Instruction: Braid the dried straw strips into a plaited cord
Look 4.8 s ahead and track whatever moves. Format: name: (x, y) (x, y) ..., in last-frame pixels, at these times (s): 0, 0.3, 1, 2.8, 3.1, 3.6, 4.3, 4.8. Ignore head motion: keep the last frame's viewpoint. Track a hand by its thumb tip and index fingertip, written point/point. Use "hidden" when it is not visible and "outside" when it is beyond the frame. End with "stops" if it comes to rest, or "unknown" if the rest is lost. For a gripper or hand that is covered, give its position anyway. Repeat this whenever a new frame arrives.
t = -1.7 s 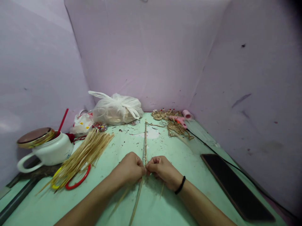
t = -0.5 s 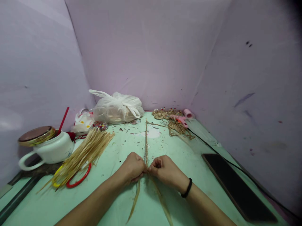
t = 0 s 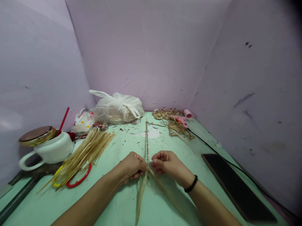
dried straw strip: hidden hidden hidden hidden (117, 191) (123, 197) (132, 199) (148, 196)
left hand: (147, 169)/(146, 171) (147, 170)/(148, 173) (102, 136)/(103, 135) unknown
right hand: (151, 164)/(152, 164) (149, 170)/(150, 172) (146, 170)/(148, 174) (148, 172)/(148, 174) (148, 171)/(148, 174) (147, 171)/(149, 174) (147, 170)/(148, 171) (148, 170)/(149, 169)

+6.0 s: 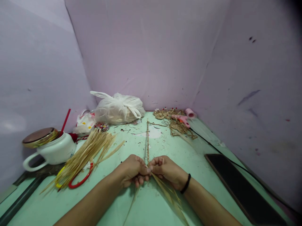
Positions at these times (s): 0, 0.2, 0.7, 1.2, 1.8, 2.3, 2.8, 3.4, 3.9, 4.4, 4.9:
left hand: (155, 172)/(148, 173) (152, 171)/(150, 174) (151, 171)/(150, 176) (151, 171)/(152, 176) (151, 171)/(150, 176) (150, 173)/(146, 175) (147, 173)/(144, 174) (149, 173)/(150, 178) (144, 175)/(143, 183) (148, 186)/(150, 189) (148, 174)/(150, 177)
right hand: (149, 171)/(151, 173) (149, 169)/(151, 173) (151, 171)/(152, 173) (152, 173)/(152, 171) (152, 174)/(153, 172) (156, 174)/(154, 175) (154, 180)/(149, 185) (150, 170)/(152, 175) (148, 170)/(150, 172) (147, 172)/(149, 172) (144, 171)/(147, 171)

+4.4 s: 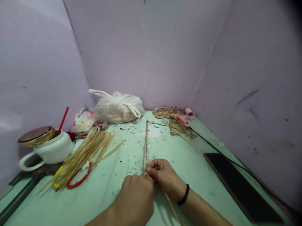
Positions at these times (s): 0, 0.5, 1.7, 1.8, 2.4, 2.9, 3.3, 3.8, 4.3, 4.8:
left hand: (148, 185)/(149, 188) (148, 173)/(150, 177) (144, 174)/(144, 176) (144, 175)/(144, 176) (143, 175)/(143, 178) (149, 188)/(149, 192) (151, 172)/(150, 177) (143, 177)/(142, 180) (146, 177)/(143, 178) (145, 178)/(146, 181)
right hand: (146, 171)/(148, 172) (144, 170)/(147, 170) (149, 181)/(149, 186) (149, 176)/(152, 180) (148, 173)/(150, 177) (148, 175)/(149, 174) (147, 174)/(149, 174) (151, 177)/(151, 182) (148, 179)/(152, 186) (149, 176)/(150, 180)

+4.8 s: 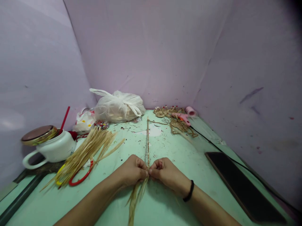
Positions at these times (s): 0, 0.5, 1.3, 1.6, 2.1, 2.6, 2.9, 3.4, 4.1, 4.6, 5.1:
dried straw strip: (113, 151) (113, 151) (113, 151) (113, 151) (113, 151) (113, 151) (113, 151) (111, 152) (116, 155) (119, 182) (120, 185)
left hand: (146, 177)/(147, 180) (146, 185)/(145, 192) (147, 176)/(145, 180) (146, 177)/(144, 178) (148, 175)/(145, 177) (149, 176)/(147, 181) (140, 176)/(141, 181) (125, 153)/(126, 154) (127, 148)/(128, 150) (137, 177)/(139, 178) (135, 179)/(137, 179)
right hand: (150, 174)/(151, 178) (150, 176)/(149, 175) (148, 176)/(149, 174) (152, 174)/(153, 179) (152, 182)/(154, 185) (147, 175)/(151, 181) (145, 175)/(147, 179) (143, 174)/(147, 177) stops

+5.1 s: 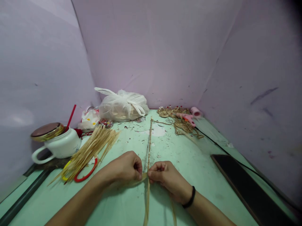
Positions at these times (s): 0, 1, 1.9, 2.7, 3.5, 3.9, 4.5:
dried straw strip: (124, 183) (121, 196) (145, 198) hidden hidden hidden hidden
left hand: (139, 178)/(140, 178) (144, 173)/(142, 176) (148, 175)/(146, 174) (149, 175)/(150, 178) (148, 179)/(149, 180) (152, 177)/(152, 178) (149, 177)/(148, 182)
right hand: (147, 174)/(149, 176) (147, 174)/(150, 178) (148, 173)/(151, 174) (151, 175)/(152, 178) (152, 189)/(150, 197) (154, 164)/(155, 174) (151, 174)/(153, 179)

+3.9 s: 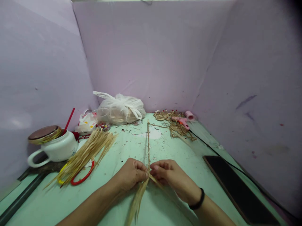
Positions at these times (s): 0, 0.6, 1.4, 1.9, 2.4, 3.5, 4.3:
left hand: (148, 177)/(148, 179) (145, 178)/(145, 183) (146, 174)/(145, 181) (144, 182)/(142, 184) (146, 182)/(146, 185) (143, 184)/(140, 194) (150, 183)/(148, 189)
right hand: (150, 165)/(151, 174) (147, 175)/(149, 180) (144, 178)/(147, 180) (148, 180)/(147, 183) (150, 190)/(149, 198) (148, 181)/(150, 183) (145, 185)/(149, 181)

